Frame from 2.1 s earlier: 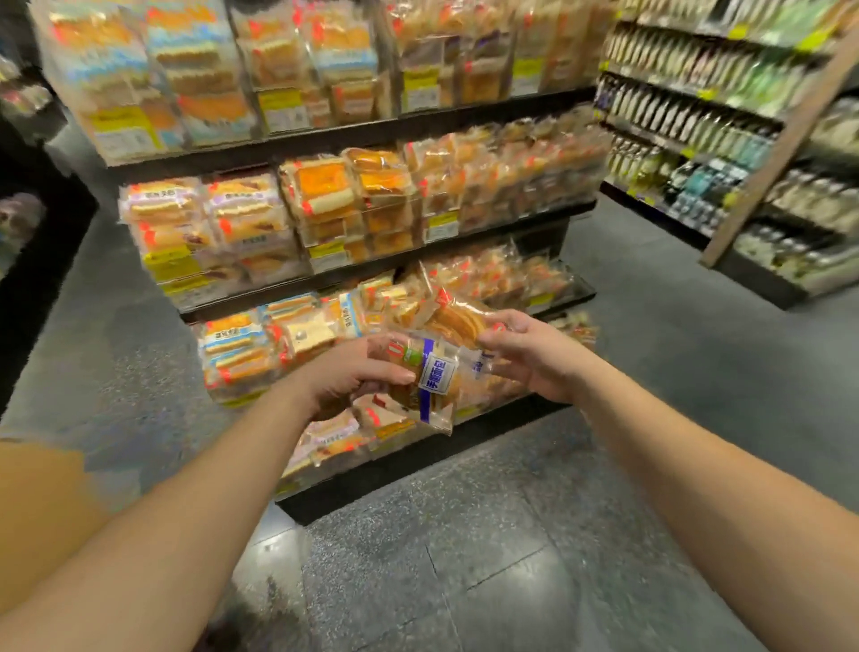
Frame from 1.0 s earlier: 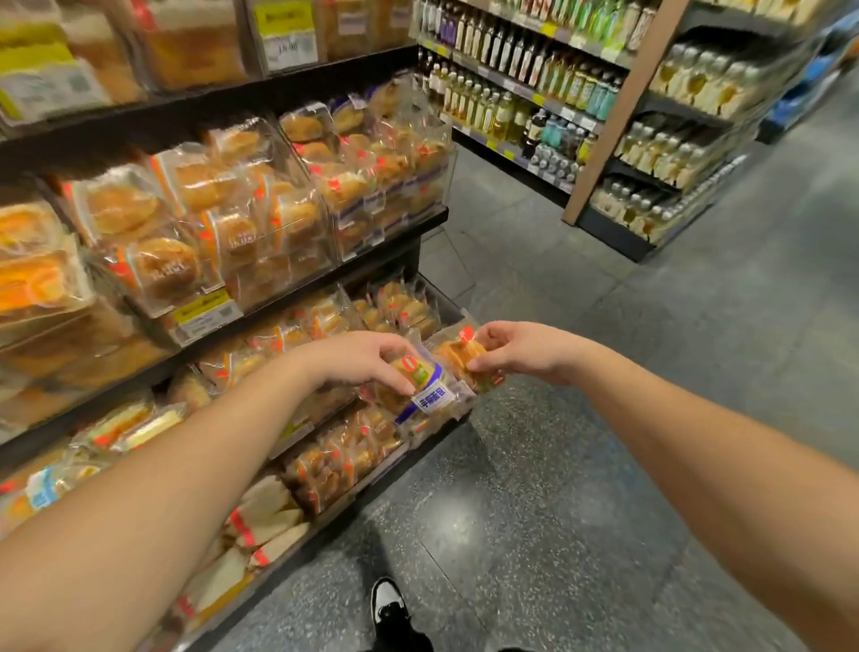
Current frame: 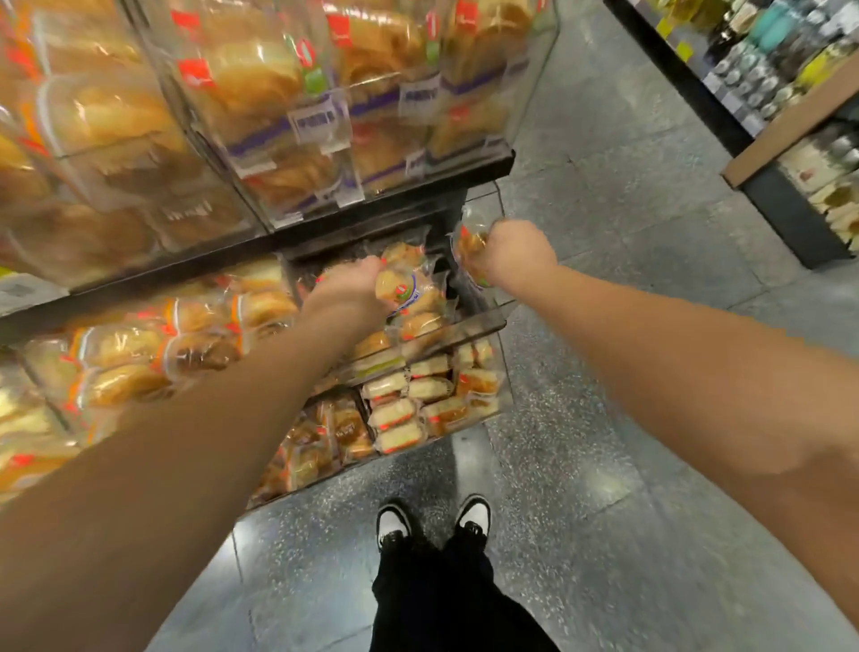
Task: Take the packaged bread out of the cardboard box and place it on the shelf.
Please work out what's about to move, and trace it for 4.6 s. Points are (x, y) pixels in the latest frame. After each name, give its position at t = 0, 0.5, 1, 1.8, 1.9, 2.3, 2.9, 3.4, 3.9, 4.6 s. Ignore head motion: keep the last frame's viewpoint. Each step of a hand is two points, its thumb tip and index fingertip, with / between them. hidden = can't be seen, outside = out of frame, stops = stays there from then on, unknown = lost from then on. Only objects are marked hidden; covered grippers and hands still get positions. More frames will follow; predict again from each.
packaged bread bun with purple stripe: (472, 249) (434, 243) stops
packaged bread bun with purple stripe: (396, 288) (402, 289) (399, 287) (391, 282) (393, 283) (413, 289) (463, 258) (445, 256) (440, 264) (446, 263)
left hand: (398, 300)/(380, 271) (397, 300)/(386, 269) (398, 298)/(387, 258) (400, 292)/(378, 257) (405, 295)/(382, 259) (408, 300)/(398, 261) (427, 288)/(410, 254) (406, 301)/(400, 268) (430, 275)/(417, 250) (412, 259)/(418, 254)
right hand: (473, 238)/(492, 261) (453, 240)/(460, 234) (448, 244)/(437, 222) (432, 258)/(420, 239) (413, 284)/(401, 253) (421, 297)/(420, 269) (454, 261)/(485, 255) (462, 259)/(466, 251) (461, 256)/(445, 241) (465, 276)/(466, 268)

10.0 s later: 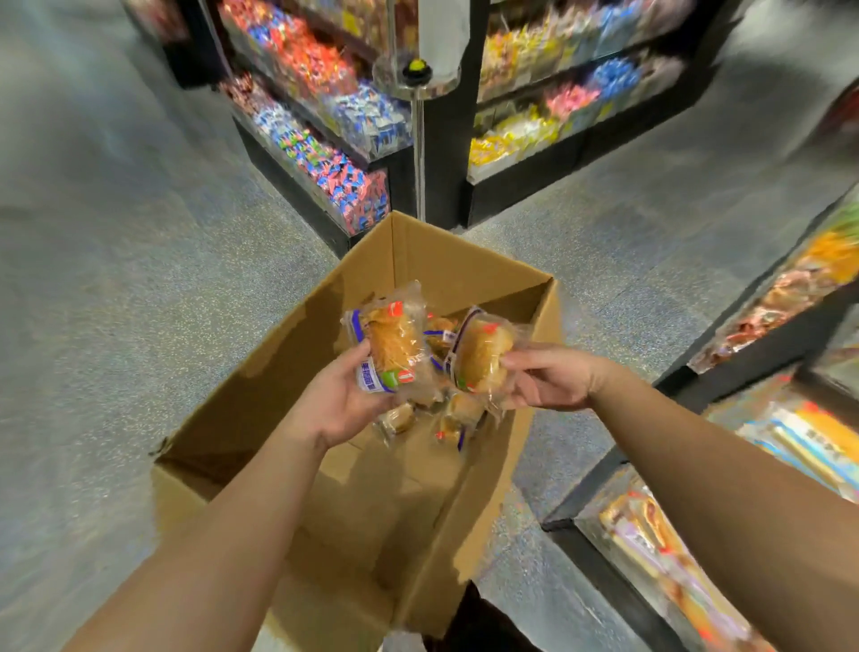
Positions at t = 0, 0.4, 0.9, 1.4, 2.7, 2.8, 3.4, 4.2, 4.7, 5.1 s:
packaged bread bun with purple stripe: (481, 358) (659, 544) outside hidden hidden outside outside outside outside outside
packaged bread bun with purple stripe: (392, 345) (530, 474) outside hidden outside outside outside outside outside outside
left hand: (384, 340)/(406, 341) (543, 549)/(564, 466) outside unknown
right hand: (500, 368)/(487, 372) (695, 577)/(616, 528) outside unknown

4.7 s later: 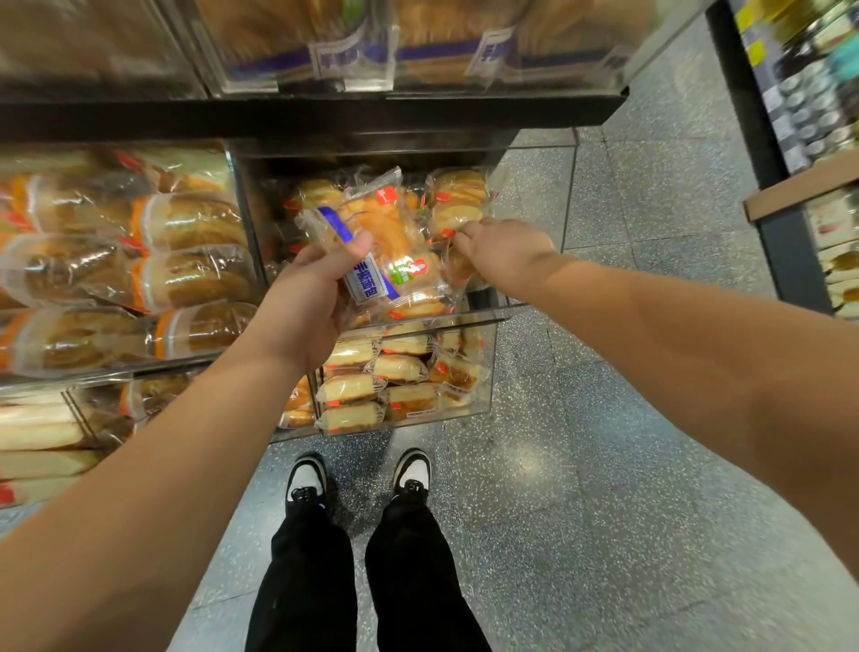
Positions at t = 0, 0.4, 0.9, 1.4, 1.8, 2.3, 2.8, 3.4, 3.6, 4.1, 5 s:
packaged bread bun with purple stripe: (378, 245) (401, 240) (510, 239) (477, 280) (489, 285) (476, 292) stops
left hand: (369, 240)/(362, 240) (400, 235)/(398, 232) (432, 228)/(416, 216) (446, 287)/(432, 280) (449, 280)/(430, 296) (450, 295)/(428, 294) (462, 292)/(465, 263) (470, 293)/(459, 278) (469, 298)/(459, 286) (322, 327)/(323, 306) unknown
right hand: (513, 264)/(467, 232) (439, 209)/(435, 236) (520, 253)/(506, 206) (486, 264)/(474, 260) (518, 278)/(512, 264) (520, 279)/(520, 277) (523, 277)/(512, 249) (524, 282)/(517, 271) (526, 281)/(515, 259) (526, 351)/(529, 314) unknown

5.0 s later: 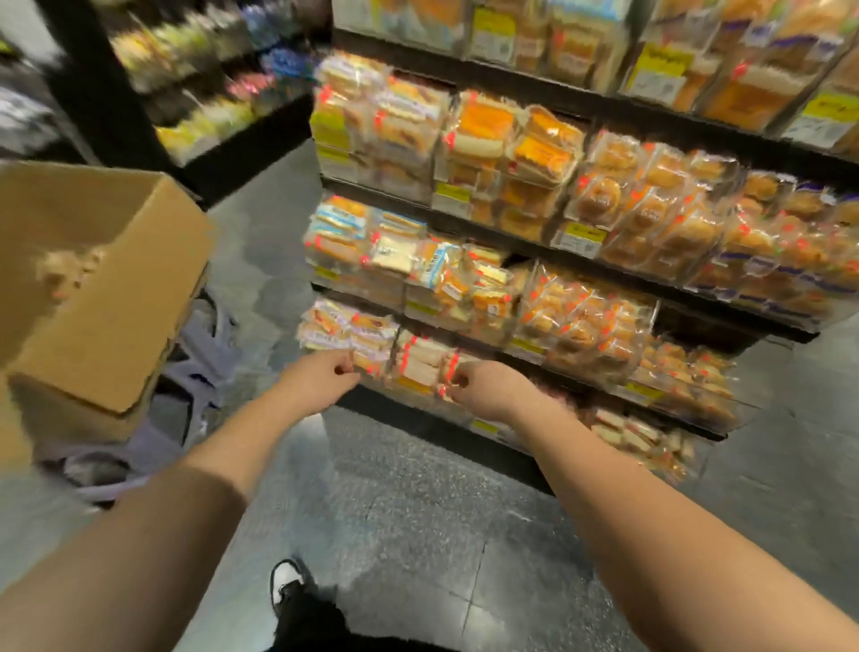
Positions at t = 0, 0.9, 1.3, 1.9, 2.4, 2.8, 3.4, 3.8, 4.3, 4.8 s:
packaged bread bun with purple stripe: hidden (95, 331) (95, 331) (95, 331) (95, 330) (47, 310) outside (110, 234) (471, 329) (664, 374)
packaged bread bun with purple stripe: hidden (133, 266) (133, 266) (133, 266) (128, 267) (92, 248) (62, 240) (207, 245) (534, 358) (734, 436)
left hand: (359, 374)/(351, 381) outside (4, 298)/(4, 307) (97, 339)/(94, 319) (100, 335)/(82, 322) (33, 295)/(33, 314) outside (95, 218)/(118, 226) (474, 303)/(475, 309) (685, 358)/(660, 341)
right hand: (449, 388)/(455, 386) (62, 279)/(75, 272) (100, 239)/(109, 240) (110, 254)/(119, 245) (114, 266)/(130, 252) (61, 248)/(97, 233) (18, 232)/(41, 224) (178, 234)/(203, 224) (524, 348)/(545, 351) (740, 437)/(755, 432)

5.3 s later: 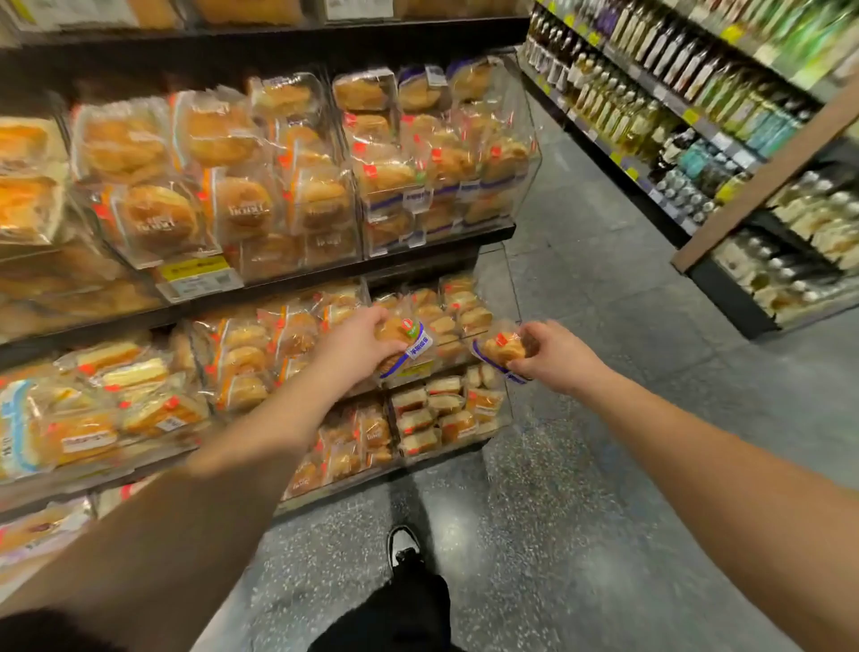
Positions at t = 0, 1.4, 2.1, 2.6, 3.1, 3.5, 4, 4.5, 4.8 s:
packaged bread bun with purple stripe: (401, 341) (401, 294) (389, 286) (389, 284) (386, 289) (386, 289) (386, 289) hidden hidden
packaged bread bun with purple stripe: (501, 350) (435, 289) (431, 280) (423, 280) (428, 279) (428, 279) (428, 279) hidden hidden
left hand: (409, 343)/(390, 314) (389, 299)/(392, 286) (398, 317)/(388, 288) (398, 312)/(377, 279) (408, 317)/(391, 291) (431, 321)/(414, 310) (234, 513)/(219, 502) outside unknown
right hand: (508, 367)/(516, 340) (449, 294)/(436, 273) (435, 283)/(450, 253) (425, 274)/(439, 262) (434, 283)/(442, 274) (461, 296)/(456, 285) (332, 404)/(325, 389) outside outside

